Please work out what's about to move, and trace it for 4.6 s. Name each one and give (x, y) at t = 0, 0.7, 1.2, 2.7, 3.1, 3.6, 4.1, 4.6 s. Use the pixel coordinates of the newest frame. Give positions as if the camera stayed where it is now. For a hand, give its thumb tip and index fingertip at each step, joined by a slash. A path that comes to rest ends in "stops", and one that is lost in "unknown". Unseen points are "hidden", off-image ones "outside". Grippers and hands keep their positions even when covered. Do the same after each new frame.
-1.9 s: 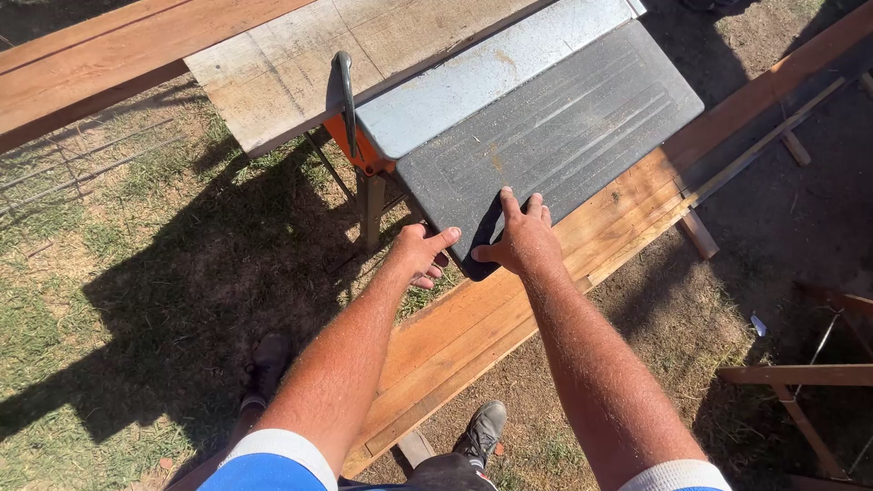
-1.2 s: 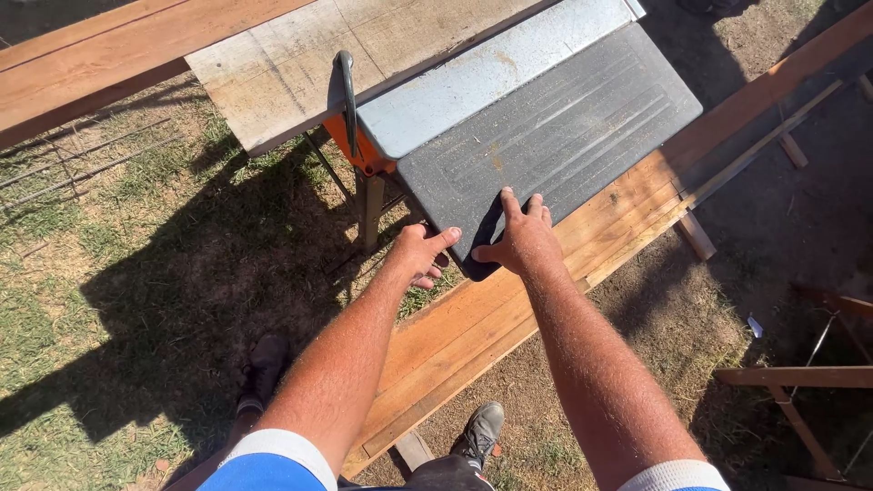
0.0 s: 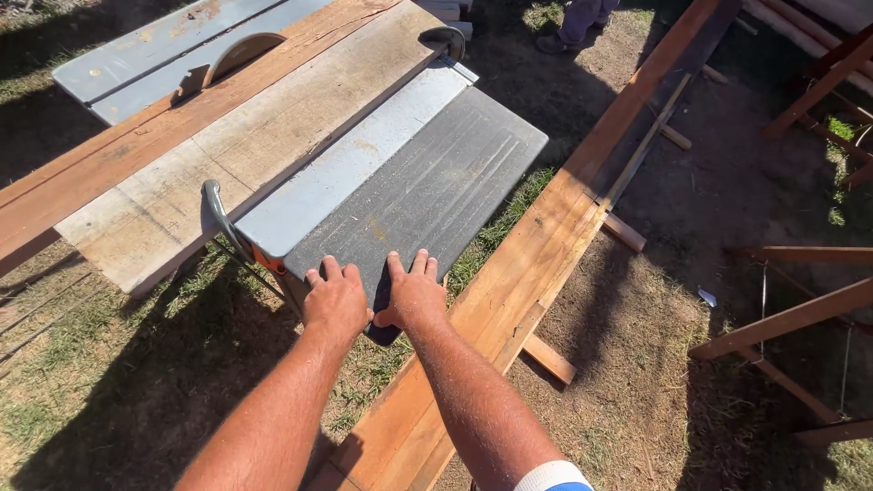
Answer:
left hand: (372, 316)/(344, 274) (355, 304)/(347, 276) (357, 307)/(350, 277) (394, 274)/(387, 243) (393, 277)/(386, 246) (420, 296)/(386, 246) stops
right hand: (373, 326)/(394, 254) (377, 328)/(399, 256) (376, 330)/(398, 259) (433, 256)/(450, 214) (441, 215)/(504, 195) stops

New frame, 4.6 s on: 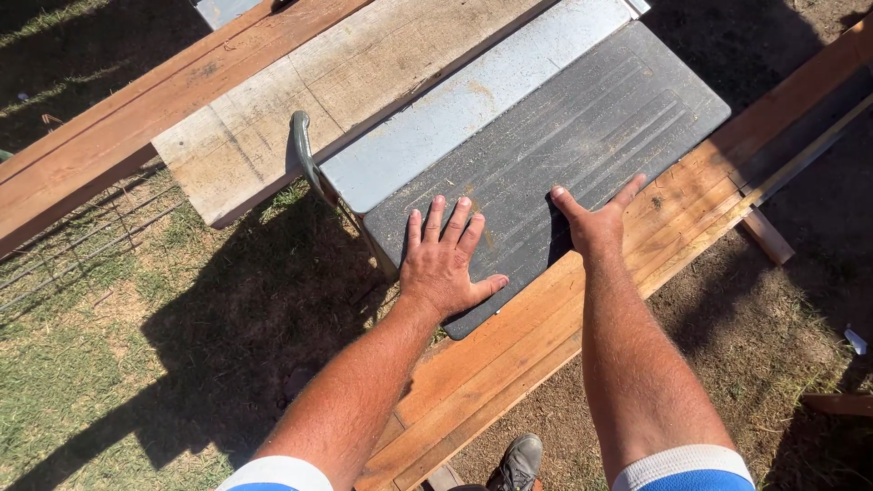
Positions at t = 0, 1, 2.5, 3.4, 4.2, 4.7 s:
left hand: (502, 283)/(478, 217) (503, 284)/(479, 217) (506, 281)/(481, 216) (492, 256)/(478, 207) (499, 259)/(482, 212) (498, 260)/(482, 212)
right hand: (553, 186)/(641, 175) (552, 186)/(638, 175) (556, 186)/(643, 173) (545, 209)/(608, 221) (528, 216)/(589, 232) (527, 216)/(588, 232)

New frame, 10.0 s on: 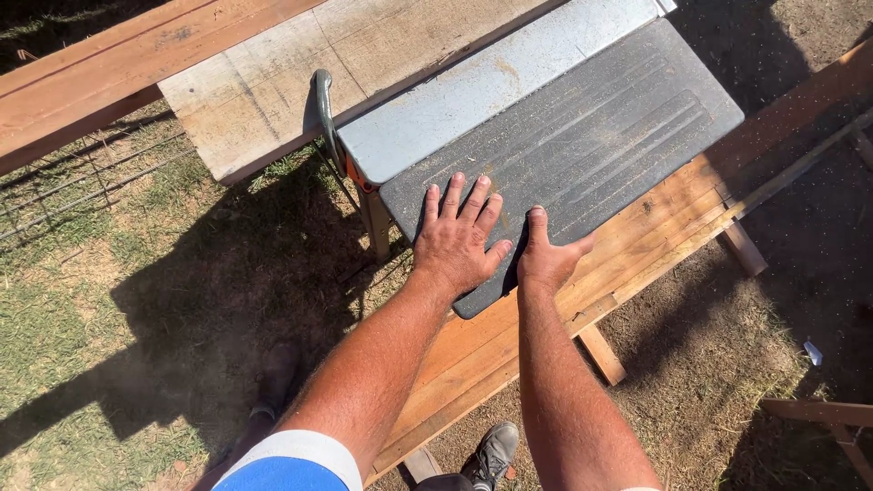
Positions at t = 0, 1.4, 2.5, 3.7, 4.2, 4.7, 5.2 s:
left hand: (508, 247)/(496, 197) (508, 245)/(497, 196) (500, 259)/(485, 211) (511, 251)/(500, 201) (515, 258)/(497, 211) (514, 257)/(482, 198) (523, 256)/(492, 199)

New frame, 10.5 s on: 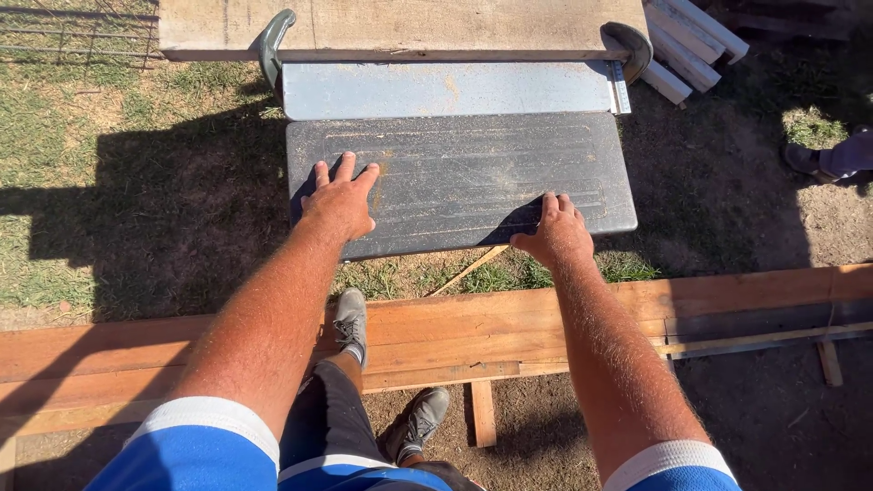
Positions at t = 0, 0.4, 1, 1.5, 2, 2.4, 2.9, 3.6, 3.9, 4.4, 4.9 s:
left hand: (371, 224)/(373, 169) (375, 219)/(377, 165) (375, 214)/(377, 160) (366, 215)/(369, 162) (367, 218)/(368, 165) (367, 219)/(367, 165) (370, 219)/(371, 163) (370, 217)/(371, 164) (369, 218)/(371, 164) (370, 218)/(370, 164) (353, 172)/(284, 167)
right hand: (512, 240)/(548, 196) (516, 237)/(551, 195) (561, 224)/(607, 184) (551, 225)/(604, 185) stops

